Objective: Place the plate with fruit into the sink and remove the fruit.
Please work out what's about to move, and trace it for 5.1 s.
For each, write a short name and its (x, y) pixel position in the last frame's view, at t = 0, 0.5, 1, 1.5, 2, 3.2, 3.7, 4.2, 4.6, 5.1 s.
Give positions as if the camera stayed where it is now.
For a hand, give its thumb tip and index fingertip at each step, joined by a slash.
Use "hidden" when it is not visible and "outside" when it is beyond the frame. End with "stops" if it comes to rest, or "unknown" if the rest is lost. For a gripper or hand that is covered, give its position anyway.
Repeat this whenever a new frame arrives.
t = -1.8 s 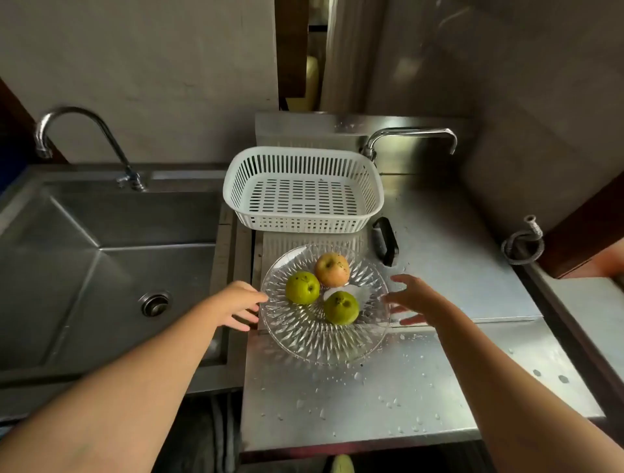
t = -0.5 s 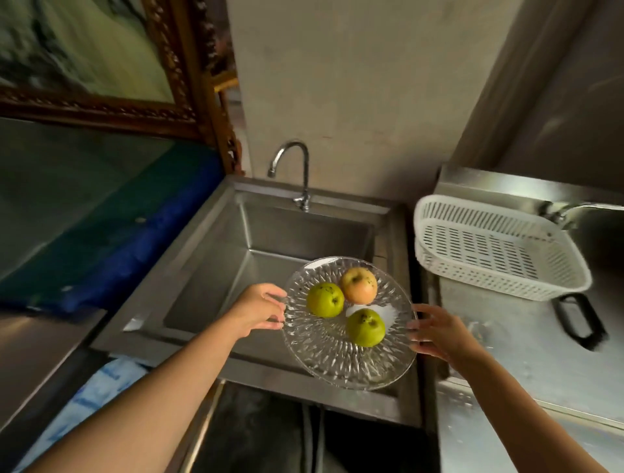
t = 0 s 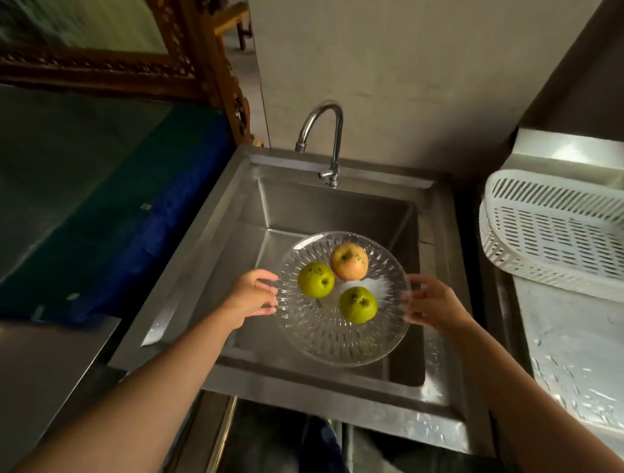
clear patterned glass plate: (342, 298) (325, 297) (314, 316) stops
red-yellow apple: (349, 261) (328, 273) (319, 295) (319, 294) (319, 294) (319, 294) (319, 295) (296, 264) (278, 257) (279, 257)
green apple: (358, 304) (332, 305) (321, 322) (322, 324) (321, 322) (297, 244) stops
green apple: (316, 279) (305, 287) (300, 308) (301, 310) (301, 309) (278, 241) stops
left hand: (271, 302)/(278, 280) (273, 301)/(277, 289) (274, 315)/(278, 305) (278, 316)/(275, 304) (301, 313)/(304, 295) (283, 256)/(270, 238) (316, 306)/(313, 283) (297, 276)/(294, 263) (280, 266)/(277, 255) (284, 302)/(282, 302)
right hand: (407, 312)/(402, 285) (359, 297)/(365, 286) (347, 323)/(347, 307) (343, 321)/(350, 304) (320, 334)/(320, 314) (309, 253)/(314, 240) (326, 309)/(325, 290) (302, 275)/(302, 262) (284, 263)/(285, 256) (342, 300)/(344, 297)

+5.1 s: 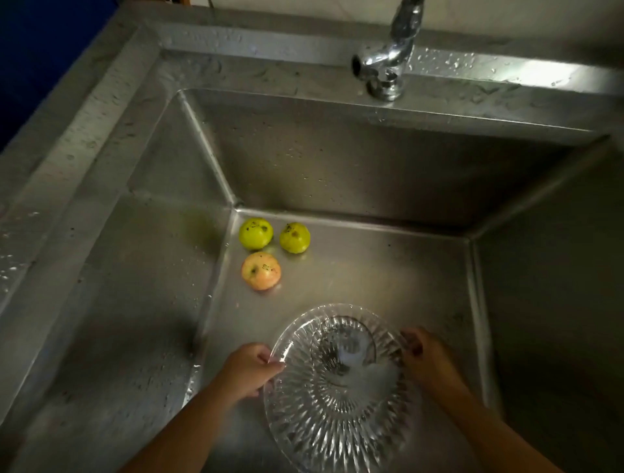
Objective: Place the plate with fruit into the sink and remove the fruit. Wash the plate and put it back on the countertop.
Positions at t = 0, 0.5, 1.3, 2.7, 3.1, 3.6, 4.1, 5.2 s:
clear patterned glass plate: (341, 387) (349, 372) (315, 225) (307, 194) (345, 104) (302, 197) (307, 220) hidden
left hand: (280, 366)/(276, 367) (274, 350)/(280, 335) (188, 246)/(188, 198) (175, 233)/(180, 201) (194, 192)/(174, 123) (136, 215)/(146, 151) (147, 236)/(154, 166) unknown
right hand: (397, 353)/(397, 343) (419, 352)/(417, 329) (418, 54)/(393, 90) (447, 157)/(422, 134) (500, 112)/(507, 53) (380, 42)/(362, 29) (429, 202)/(424, 156) unknown

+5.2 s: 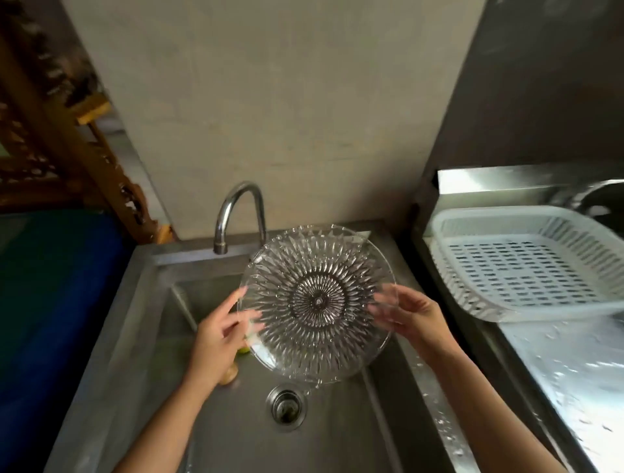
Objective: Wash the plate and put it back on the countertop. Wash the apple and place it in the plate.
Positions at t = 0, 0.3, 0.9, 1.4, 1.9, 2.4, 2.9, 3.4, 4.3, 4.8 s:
clear patterned glass plate: (318, 303) (433, 296) outside (609, 428) (608, 421) stops
red-yellow apple: (228, 374) (228, 374) (228, 374) (228, 374) (228, 374) (228, 374) (228, 374) (226, 370) (234, 312) (230, 316)
left hand: (251, 318)/(250, 285) (346, 292)/(352, 263) (527, 371)/(526, 339) (527, 384)/(518, 355) (523, 368)/(503, 338) (360, 374)/(353, 350) (212, 394)/(206, 387) (218, 369)/(215, 361) (228, 312)/(231, 310) (217, 310)/(229, 302)
right hand: (381, 311)/(381, 289) (535, 332)/(525, 295) outside outside outside (454, 365)/(448, 343) (261, 377)/(262, 361) (224, 376)/(230, 367) (260, 259)/(253, 264) (233, 311)/(228, 303)

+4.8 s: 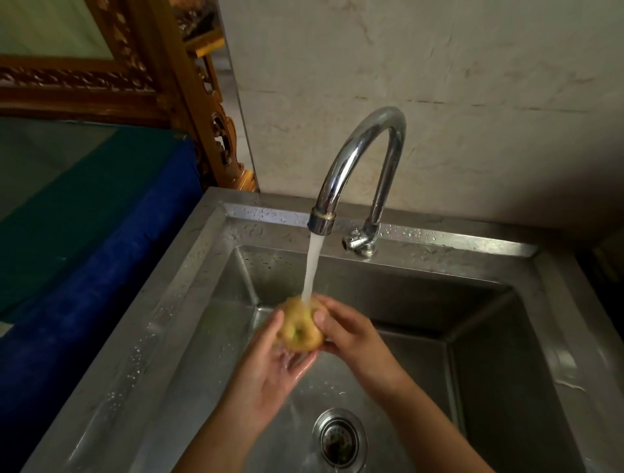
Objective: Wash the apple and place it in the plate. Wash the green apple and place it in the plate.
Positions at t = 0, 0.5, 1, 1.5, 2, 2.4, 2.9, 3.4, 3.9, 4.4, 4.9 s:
red-yellow apple: (301, 325) (296, 332) (296, 296) (303, 308) (313, 323) (603, 403) hidden hidden hidden hidden hidden
left hand: (285, 314)/(304, 303) (296, 307)/(314, 301) (297, 290)/(302, 275) (285, 293)/(300, 300) (318, 330)/(317, 303) outside/(567, 353) unknown
right hand: (308, 323)/(302, 304) (284, 327)/(285, 291) (315, 279)/(302, 274) (354, 241)/(348, 216) (358, 312)/(356, 269) outside/(599, 376) unknown

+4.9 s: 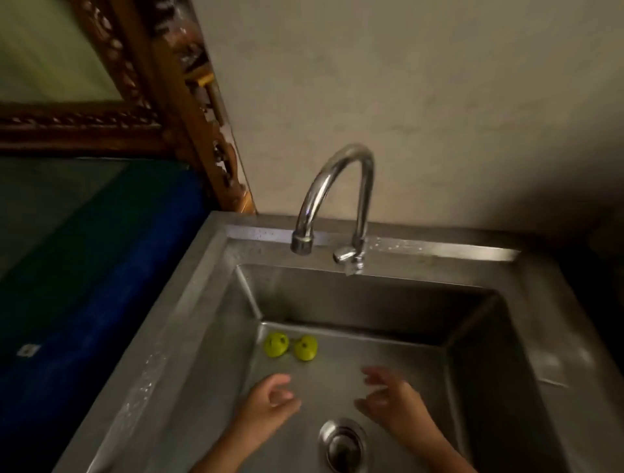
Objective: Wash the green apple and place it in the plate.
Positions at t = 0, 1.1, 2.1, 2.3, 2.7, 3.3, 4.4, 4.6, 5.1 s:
green apple: (306, 347) (317, 341) (299, 332) (298, 327) (294, 318) (299, 315) (312, 343) (371, 344) outside
left hand: (296, 408)/(290, 385) (316, 345)/(313, 331) (290, 318)/(299, 315) (277, 312)/(294, 308) (287, 317)/(289, 289) (292, 319)/(296, 298) (307, 324)/(311, 321) (343, 323)/(355, 325) outside
right hand: (355, 405)/(359, 372) (326, 348)/(320, 335) (298, 342)/(296, 308) (299, 334)/(296, 304) (299, 300)/(288, 313) (305, 299)/(299, 328) (324, 369)/(313, 309) (380, 371)/(378, 304) outside

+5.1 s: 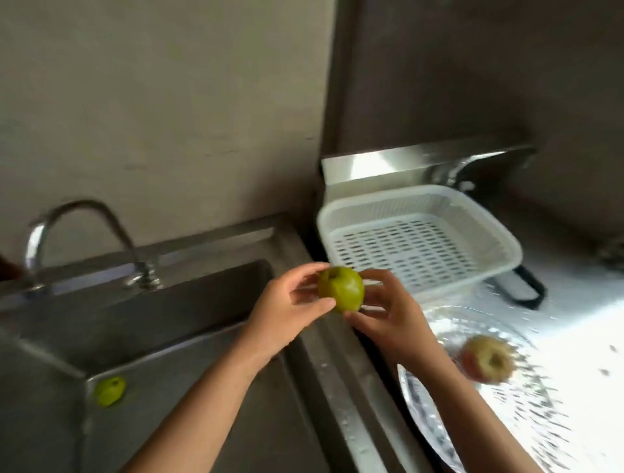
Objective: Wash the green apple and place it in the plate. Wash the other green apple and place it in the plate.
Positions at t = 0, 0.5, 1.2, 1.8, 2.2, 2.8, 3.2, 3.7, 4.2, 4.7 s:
green apple: (341, 289) (511, 399) (494, 402) (493, 415) hidden hidden hidden hidden hidden hidden
green apple: (109, 391) (109, 391) (109, 391) (109, 391) (109, 391) (111, 387) (101, 380) (91, 367) (83, 360) (78, 359)
left hand: (340, 306)/(342, 268) (487, 407)/(504, 368) (467, 400)/(474, 362) (270, 364)/(269, 334) (111, 421)/(106, 405) (103, 399)/(106, 394) (97, 384)/(82, 384) (90, 371)/(79, 363) (80, 363)/(77, 356) (64, 363)/(74, 356)
right hand: (347, 320)/(359, 284) (487, 427)/(510, 388) (476, 426)/(501, 389) (303, 363)/(300, 332) (136, 400)/(135, 378) (111, 398)/(112, 374) (113, 381)/(109, 367) (149, 301)/(137, 305) (105, 304)/(106, 307) (78, 356)/(70, 341)

